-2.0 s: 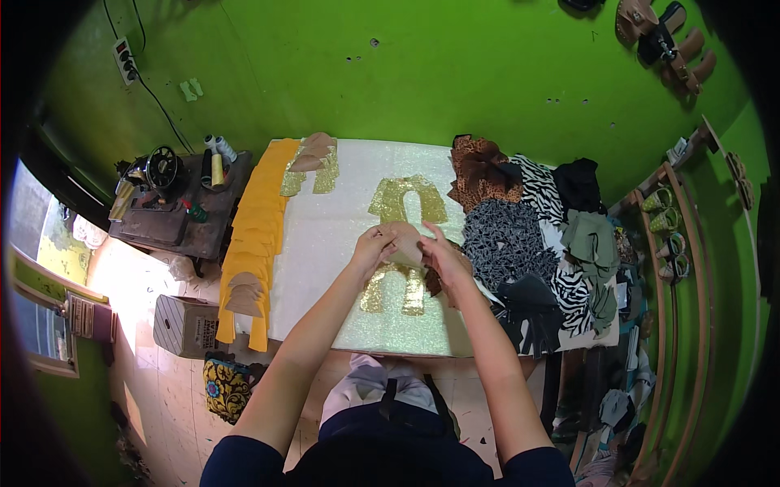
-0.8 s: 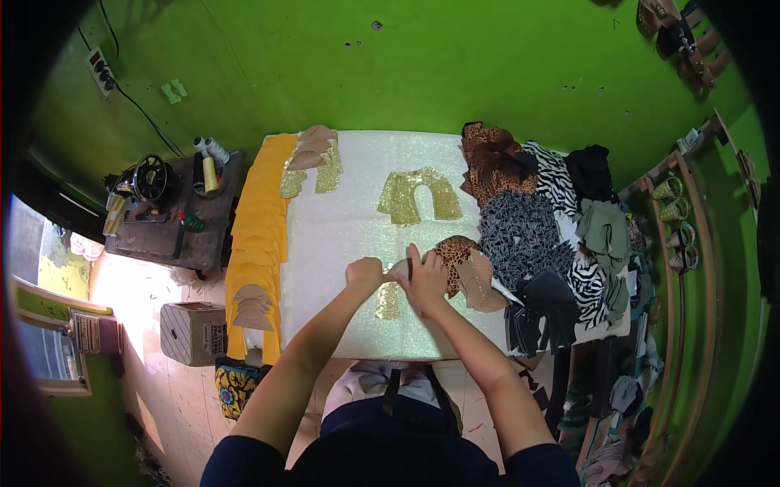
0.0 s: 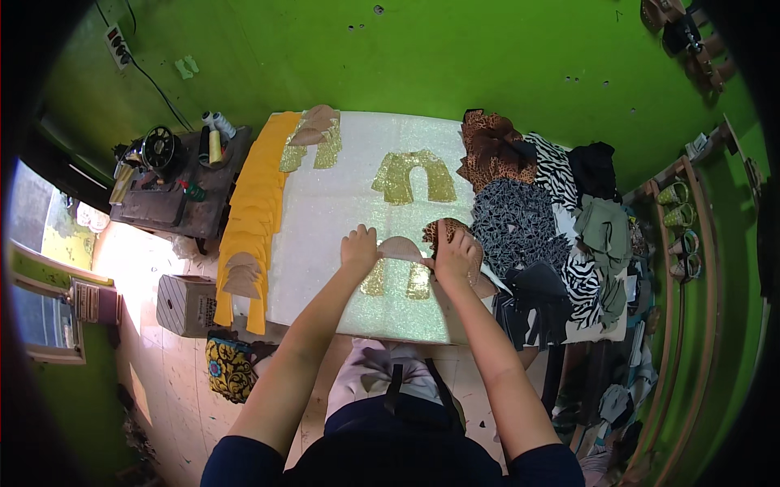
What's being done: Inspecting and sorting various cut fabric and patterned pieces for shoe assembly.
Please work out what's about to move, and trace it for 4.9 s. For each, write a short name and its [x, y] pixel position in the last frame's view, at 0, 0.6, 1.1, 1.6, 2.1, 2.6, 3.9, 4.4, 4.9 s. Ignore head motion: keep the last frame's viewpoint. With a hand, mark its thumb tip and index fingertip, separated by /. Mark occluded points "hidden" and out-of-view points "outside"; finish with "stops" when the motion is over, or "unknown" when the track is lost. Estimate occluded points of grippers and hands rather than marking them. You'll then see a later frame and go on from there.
tan half-moon toe piece: [399, 248] [355, 226] [304, 160] [303, 147] stops
gold glitter U-shaped shoe upper: [397, 269] [354, 245] [304, 173] [304, 162] stops
gold glitter U-shaped shoe upper: [417, 174] [417, 174] [417, 174] [417, 174] [408, 170] [407, 161] [383, 258] stops
tan half-moon toe piece: hidden hidden hidden hidden hidden hidden hidden [450, 264] [444, 249]
bunch of tan toe pieces: [480, 280] [480, 280] [480, 280] [480, 280] [480, 280] [480, 280] [464, 256] [462, 252] [466, 246]
left hand: [382, 255]/[369, 238] [340, 234]/[332, 228] [288, 172]/[286, 173] [305, 158]/[303, 153] [397, 175]/[398, 171] [403, 172]/[402, 163] [466, 266]/[455, 260] [455, 262]/[449, 255] [436, 244]/[433, 240]
right hand: [427, 262]/[444, 222] [381, 229]/[383, 224] [334, 166]/[336, 163] [363, 148]/[363, 144] [424, 173]/[422, 164] [427, 169]/[426, 164] [472, 249]/[474, 252] [464, 252]/[463, 247] [467, 246]/[467, 237]

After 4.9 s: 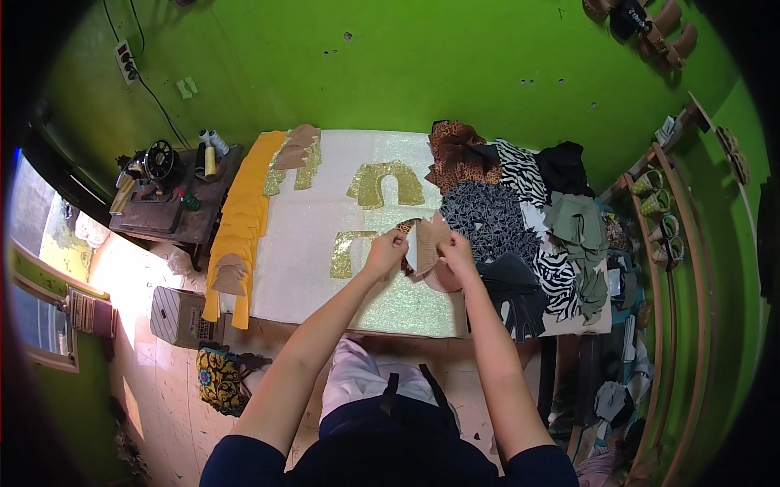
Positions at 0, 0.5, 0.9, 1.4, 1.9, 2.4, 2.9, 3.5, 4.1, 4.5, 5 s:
tan half-moon toe piece: [414, 247] [405, 245] [394, 253] [395, 251] [399, 245] [373, 244] [376, 236] [357, 231] [362, 239] stops
bunch of tan toe pieces: [434, 242] [431, 239] [411, 239] [414, 238] [418, 236] [437, 257] [435, 263] stops
left hand: [406, 242]/[404, 239] [394, 243]/[392, 242] [390, 237]/[389, 241] [394, 231]/[392, 243] [386, 228]/[391, 234] [359, 225]/[366, 229] [376, 225]/[381, 225] [347, 239]/[348, 237] [348, 242]/[344, 247] [349, 248]/[345, 249] [347, 249]/[345, 241]
right hand: [436, 243]/[436, 236] [435, 241]/[435, 235] [424, 238]/[423, 230] [407, 234]/[414, 224] [414, 229]/[419, 223] [446, 233]/[461, 218] [387, 238]/[383, 252] [374, 233]/[375, 235] [381, 246]/[384, 247] [378, 246]/[386, 243] [358, 267]/[366, 243]

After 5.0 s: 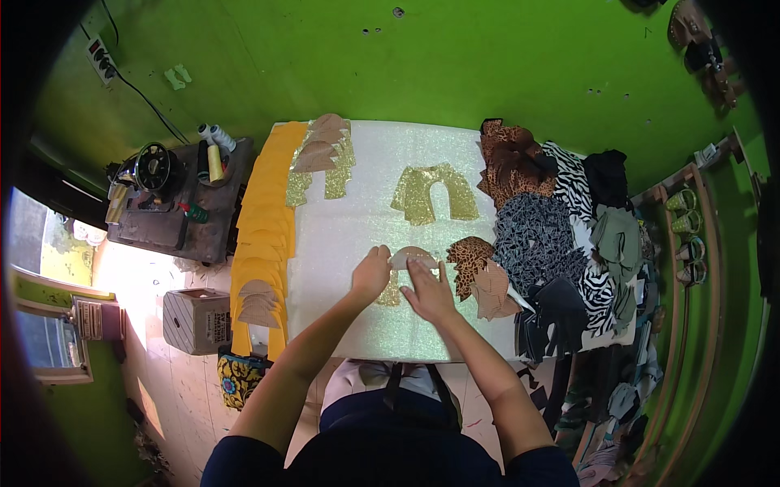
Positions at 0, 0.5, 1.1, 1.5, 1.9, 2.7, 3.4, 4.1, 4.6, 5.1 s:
gold glitter U-shaped shoe upper: [405, 281] [405, 279] [341, 236] [313, 193] stops
tan half-moon toe piece: [412, 258] [405, 258] [339, 218] [314, 177] stops
gold glitter U-shaped shoe upper: [436, 190] [436, 190] [436, 190] [436, 190] [436, 190] [431, 183] [414, 274] [414, 283] stops
left hand: [389, 265]/[386, 255] [387, 264]/[386, 251] [322, 225]/[314, 211] [297, 190]/[291, 174] [337, 188]/[337, 173] [421, 186]/[420, 176] [390, 257]/[383, 247] [478, 291]/[472, 290] [470, 294]/[467, 292] [455, 300]/[451, 300]
right hand: [404, 288]/[412, 261] [422, 278]/[428, 254] [366, 220]/[370, 208] [345, 184]/[349, 171] [390, 175]/[391, 164] [445, 183]/[446, 175] [436, 256]/[434, 244] [486, 281]/[489, 284] [487, 285]/[486, 280] [484, 275]/[489, 277]

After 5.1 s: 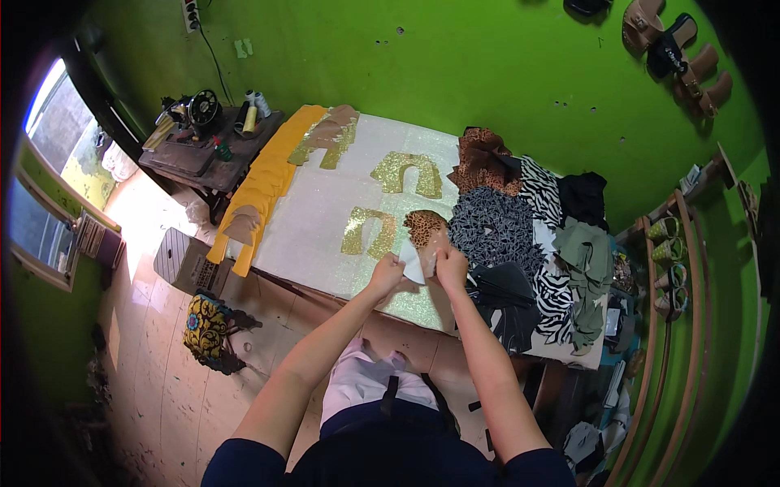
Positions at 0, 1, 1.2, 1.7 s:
tan half-moon toe piece: [412, 262] [376, 229] stops
left hand: [405, 262]/[403, 263] [369, 232]/[365, 226] [369, 228]/[366, 231] [364, 227]/[358, 231]
right hand: [438, 248]/[444, 254] [385, 235]/[385, 235] [386, 228]/[389, 224] [388, 230]/[395, 230]

